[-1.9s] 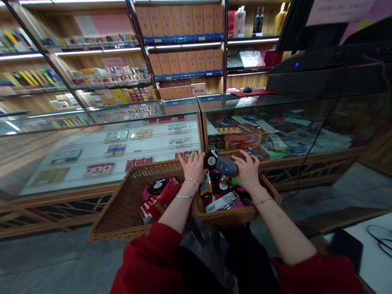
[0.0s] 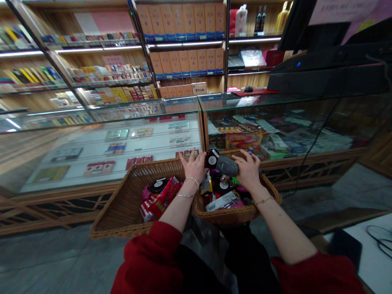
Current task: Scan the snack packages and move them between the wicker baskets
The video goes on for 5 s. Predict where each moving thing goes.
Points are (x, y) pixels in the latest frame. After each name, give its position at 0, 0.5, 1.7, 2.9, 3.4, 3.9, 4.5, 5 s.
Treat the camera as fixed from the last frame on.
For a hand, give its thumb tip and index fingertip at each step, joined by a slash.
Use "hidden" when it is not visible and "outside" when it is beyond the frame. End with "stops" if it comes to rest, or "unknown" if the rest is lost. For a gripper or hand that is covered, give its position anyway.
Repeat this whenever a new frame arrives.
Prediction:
gray handheld barcode scanner: (227, 166) (229, 164) (229, 162) (230, 164) (231, 165) (233, 166) (233, 165) (237, 160)
black record-shaped candy pack: (212, 159) (212, 159) (207, 156) (181, 162) (169, 174) (178, 200) stops
left hand: (206, 168)/(208, 153) (206, 168)/(207, 153) (205, 165)/(201, 150) (179, 172)/(173, 158) (166, 184)/(161, 169) (172, 193)/(158, 172) (186, 186)/(173, 166) (221, 180)/(211, 158)
right hand: (237, 168)/(232, 166) (238, 167)/(233, 162) (240, 166)/(233, 159) (239, 167)/(235, 162) (239, 167)/(235, 163) (238, 168)/(236, 164) (238, 168)/(236, 164) (244, 162)/(241, 159)

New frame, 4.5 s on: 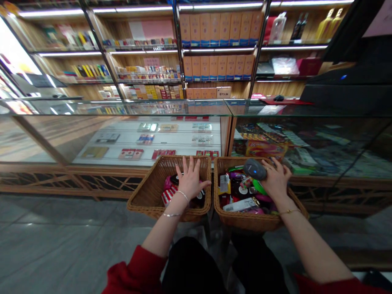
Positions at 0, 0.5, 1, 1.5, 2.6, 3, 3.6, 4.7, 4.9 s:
slim clear tube of colorful candy: (246, 181) (246, 181) (248, 176) (248, 175) (236, 162) stops
left hand: (209, 180)/(199, 160) (242, 182)/(235, 159) (249, 187)/(240, 178) (245, 182)/(240, 179) (228, 163)/(231, 160) stops
right hand: (261, 174)/(259, 169) (268, 169)/(265, 165) (269, 169)/(265, 166) (269, 170)/(266, 166) (261, 171)/(255, 167) (260, 173)/(254, 168) stops

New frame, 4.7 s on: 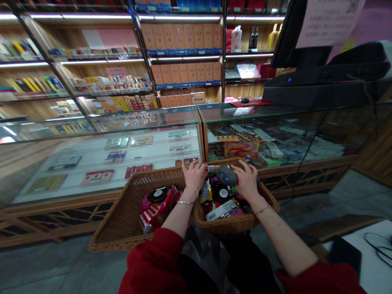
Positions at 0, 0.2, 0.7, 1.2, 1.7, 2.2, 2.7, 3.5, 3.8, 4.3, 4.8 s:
slim clear tube of colorful candy: (213, 169) (213, 169) (212, 169) (213, 170) (213, 169) (214, 168) (214, 167) (213, 160) (211, 161) (182, 169) (160, 184)
left hand: (205, 171)/(208, 168) (205, 170)/(207, 168) (205, 170)/(207, 168) (206, 170)/(209, 168) (207, 170)/(209, 167) (205, 171)/(209, 167) (204, 171)/(207, 165) (200, 166)/(201, 160) (196, 166)/(197, 161) (174, 174)/(174, 168) (152, 182)/(150, 172)

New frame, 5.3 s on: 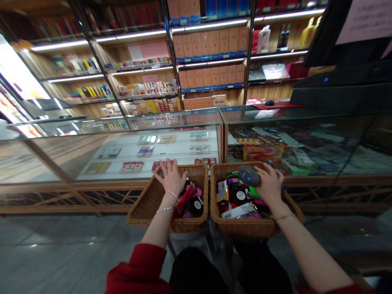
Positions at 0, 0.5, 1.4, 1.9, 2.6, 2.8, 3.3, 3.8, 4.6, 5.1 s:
gray handheld barcode scanner: (249, 176) (256, 169) (275, 170) (274, 169) (267, 170) (266, 171) (266, 170) (248, 168) (249, 171) (248, 172)
red snack packet: hidden (271, 200) (272, 196) (253, 183) (236, 179) (236, 179) (235, 175) (225, 165) stops
left hand: (185, 171)/(175, 161) (216, 171)/(206, 156) (260, 203)/(269, 186) (237, 183)/(247, 184) (239, 188)/(232, 167) (236, 190)/(231, 172) (231, 184)/(231, 167) (219, 170)/(226, 159) stops
right hand: (257, 179)/(253, 176) (266, 173)/(261, 169) (284, 177)/(280, 171) (280, 175)/(280, 170) (273, 175)/(272, 173) (274, 176)/(271, 173) (273, 174)/(271, 172) (261, 174)/(254, 168) (260, 175)/(253, 171) (259, 175)/(253, 172)

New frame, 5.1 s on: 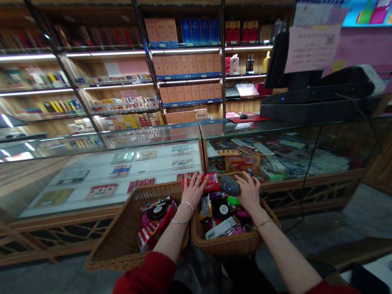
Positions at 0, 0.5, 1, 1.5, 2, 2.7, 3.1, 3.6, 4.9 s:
red snack packet: (207, 183) (207, 183) (208, 183) (208, 183) (207, 181) (203, 179) (200, 180) (186, 184) (171, 207)
left hand: (201, 189)/(208, 176) (202, 189)/(209, 176) (202, 189)/(208, 178) (202, 189)/(209, 177) (201, 191)/(206, 175) (201, 191)/(203, 173) (199, 191)/(201, 173) (189, 193)/(189, 177) (187, 199)/(176, 179)

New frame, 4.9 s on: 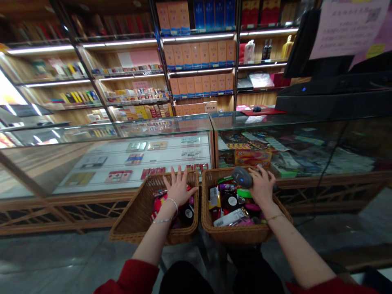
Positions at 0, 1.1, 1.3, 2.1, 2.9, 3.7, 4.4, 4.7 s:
gray handheld barcode scanner: (243, 178) (254, 171) (253, 170) (249, 171) (238, 180) stops
round green candy container: (244, 194) (248, 191) (247, 190) (225, 175) (220, 175) stops
left hand: (196, 187)/(186, 168) (253, 193)/(235, 181) (252, 191)/(236, 184) (224, 183)/(223, 167) (217, 184)/(219, 166) stops
right hand: (253, 181)/(247, 177) (261, 178)/(258, 172) (261, 177)/(258, 172) (258, 177)/(253, 172) (248, 182)/(242, 179) (248, 184)/(241, 180) stops

